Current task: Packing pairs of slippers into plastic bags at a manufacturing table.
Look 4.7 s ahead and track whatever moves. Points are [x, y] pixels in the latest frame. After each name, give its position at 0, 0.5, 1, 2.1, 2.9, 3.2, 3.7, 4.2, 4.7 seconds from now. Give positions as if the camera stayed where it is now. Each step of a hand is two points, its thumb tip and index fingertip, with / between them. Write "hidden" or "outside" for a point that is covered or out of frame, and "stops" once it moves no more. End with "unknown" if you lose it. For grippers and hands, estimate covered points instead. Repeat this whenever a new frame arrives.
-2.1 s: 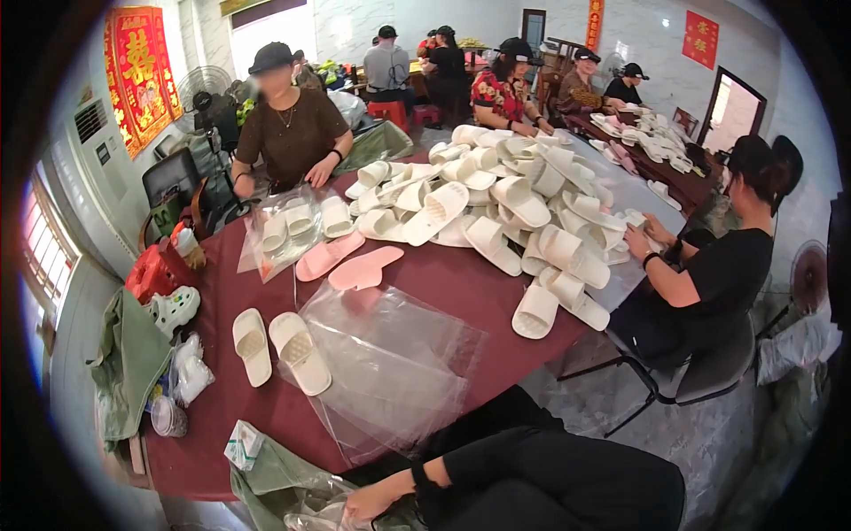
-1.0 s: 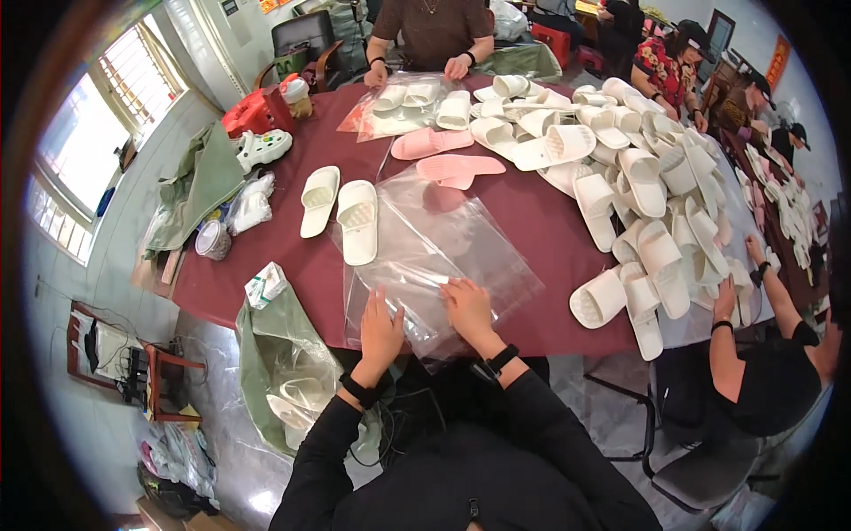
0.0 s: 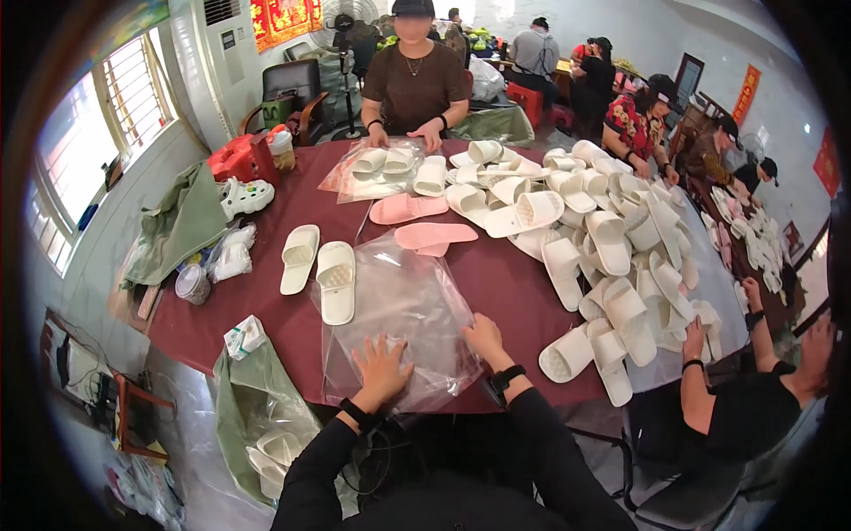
pair of white slippers: [319, 271] [319, 271] [320, 268] [319, 258] [316, 241] [330, 270] [318, 267] [408, 331] [444, 348]
stack of clear plastic bags: [402, 321] [402, 338] [398, 335] [400, 337] [392, 331] [394, 340] [385, 334] [391, 341] [395, 329]
left hand: [413, 365]/[404, 340] [382, 336]/[371, 314] [339, 291]/[329, 271] [336, 268]/[328, 266] [325, 248]/[315, 245] [332, 271]/[326, 272] [315, 261]/[311, 258] [397, 342]/[390, 330] [428, 360]/[419, 348]
right hand: [462, 328]/[475, 320] [466, 363]/[480, 334] [458, 376]/[460, 360] [459, 378]/[461, 360] [450, 376]/[453, 360] [445, 378]/[450, 362] [441, 371]/[448, 353] [452, 368]/[457, 350] [477, 366]/[483, 344]

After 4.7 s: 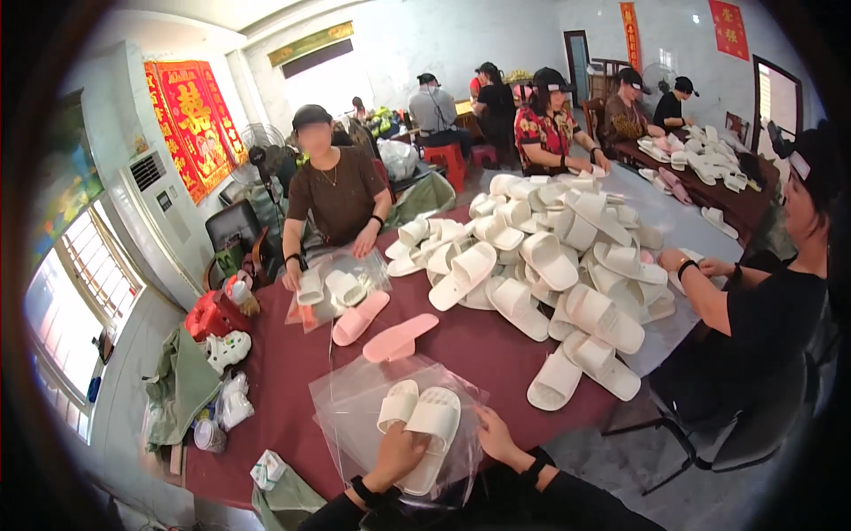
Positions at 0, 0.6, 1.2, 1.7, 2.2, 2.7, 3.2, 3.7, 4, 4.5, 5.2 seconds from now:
pair of white slippers: [419, 427] [430, 425] [427, 419] [439, 405] [453, 415] [457, 414] [477, 424] [466, 441] stops
left hand: [427, 439]/[415, 432] [441, 458]/[437, 434] [431, 476]/[406, 449] [425, 469]/[421, 452] [406, 451]/[401, 429] [410, 451]/[398, 419] [405, 446]/[397, 408] [393, 413]/[386, 389] [399, 429]/[392, 412] [439, 489]/[420, 464] [419, 459]/[403, 436]
right hand: [478, 425]/[475, 404] [491, 417]/[491, 399] [424, 450]/[422, 429] [433, 423]/[439, 397] [451, 437]/[451, 416] [446, 433]/[453, 412] [476, 449]/[483, 426] [462, 465]/[467, 441] [459, 469]/[461, 443] [456, 466]/[458, 446] [463, 461]/[468, 441]

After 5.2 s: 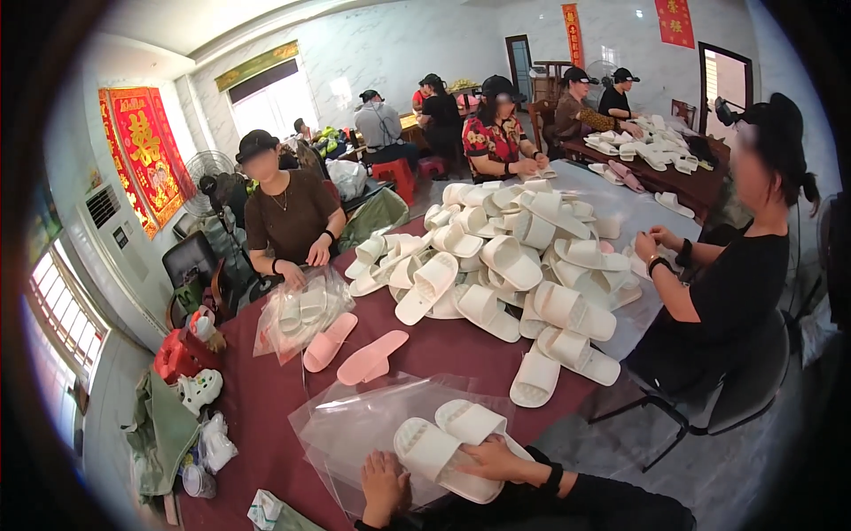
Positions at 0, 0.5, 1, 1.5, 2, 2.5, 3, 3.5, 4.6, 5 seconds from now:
pair of white slippers: [456, 447] [478, 456] [479, 469] [467, 490] [465, 441] [460, 447] [464, 456] [453, 456] [451, 427] [442, 427]
clear plastic bag: [386, 438] [395, 435] [398, 425] [391, 434] [389, 435] [391, 430] [393, 441] [389, 435] [433, 409] [425, 400]
left hand: [413, 474]/[392, 454] [446, 480]/[442, 456] [421, 453]/[419, 441] [398, 440]/[396, 438] [395, 455]/[394, 443] [432, 463]/[438, 445] [448, 449]/[432, 427] [449, 449]/[445, 431] [437, 455]/[419, 441] [443, 465]/[439, 457]
right hand: [459, 469]/[459, 449] [480, 486]/[476, 460] [497, 499]/[477, 474] [496, 514]/[465, 491] [473, 469]/[459, 441] [463, 480]/[455, 455] [467, 484]/[458, 466] [461, 488]/[453, 471] [452, 457]/[452, 439] [444, 456]/[444, 430]

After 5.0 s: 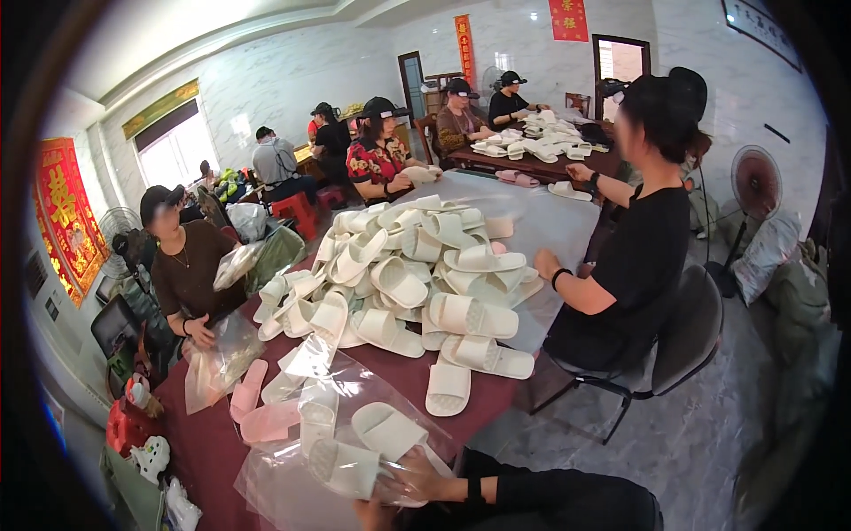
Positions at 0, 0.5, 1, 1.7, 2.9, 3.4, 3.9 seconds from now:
pair of white slippers: [372, 454] [377, 458] [378, 453] [388, 462] [343, 513] outside outside
clear plastic bag: [348, 431] [357, 441] [357, 435] [372, 443] [337, 497] outside outside
left hand: [387, 490]/[382, 483] [381, 494]/[385, 489] [378, 491]/[368, 485] [368, 494]/[384, 496] [226, 522]/[265, 521] outside/[175, 527] unknown
right hand: [383, 481]/[375, 457] [376, 472]/[375, 458] [417, 481]/[398, 461] [446, 429]/[447, 435] [431, 413]/[440, 428] [397, 504]/[388, 498] [395, 500]/[383, 496]

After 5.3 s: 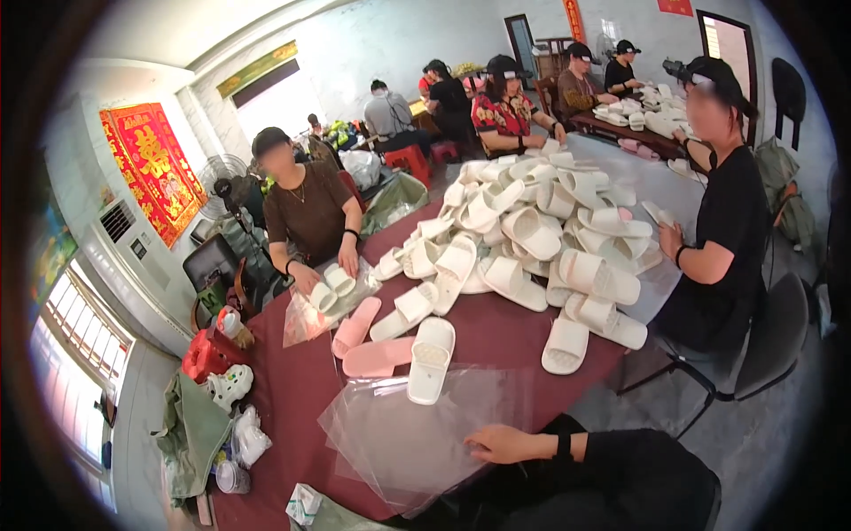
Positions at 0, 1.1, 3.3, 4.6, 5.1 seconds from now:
stack of clear plastic bags: [425, 435] [425, 435] [403, 435] [444, 436] [435, 434]
pink slipper: [378, 357] [378, 357] [383, 347] [453, 300] [490, 300]
pink slipper: [355, 327] [355, 327] [355, 327] [442, 340] [473, 336]
left hand: [297, 487]/[292, 491] [422, 453]/[398, 437] [380, 451]/[354, 442] [391, 425]/[385, 415] [399, 418]/[380, 408]
right hand: [477, 456]/[469, 443] [445, 401]/[435, 377] [421, 365]/[409, 353] [499, 319]/[484, 308] [543, 324]/[530, 311]

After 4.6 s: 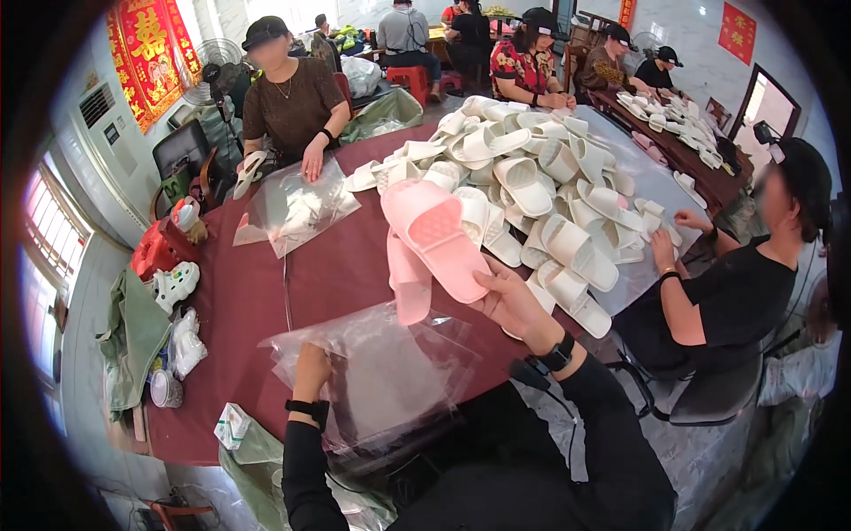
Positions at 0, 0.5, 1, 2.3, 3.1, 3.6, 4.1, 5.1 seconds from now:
stack of clear plastic bags: [386, 378] [379, 376] [373, 390] [353, 368] [363, 365] [370, 367] [358, 367] [357, 356]
pink slipper: [436, 236] [478, 247] [387, 347] [407, 380] [423, 363] [427, 342] [395, 353] [412, 356]
pink slipper: [408, 276] [443, 280] [424, 321] [430, 333] [444, 317] [441, 297] [418, 313] [425, 314]
left hand: [331, 353]/[327, 340] [342, 346]/[324, 331] [348, 347]/[326, 318] [354, 343]/[340, 322] [369, 345]/[358, 321] [357, 345]/[345, 311] [346, 327]/[330, 298] [356, 394]/[333, 370]
right hand: [478, 270]/[463, 252] [521, 289]/[510, 270] [450, 371]/[436, 353] [426, 374]/[429, 350] [438, 338]/[439, 335] [442, 326]/[437, 313] [403, 336]/[403, 329] [428, 256]/[431, 245]

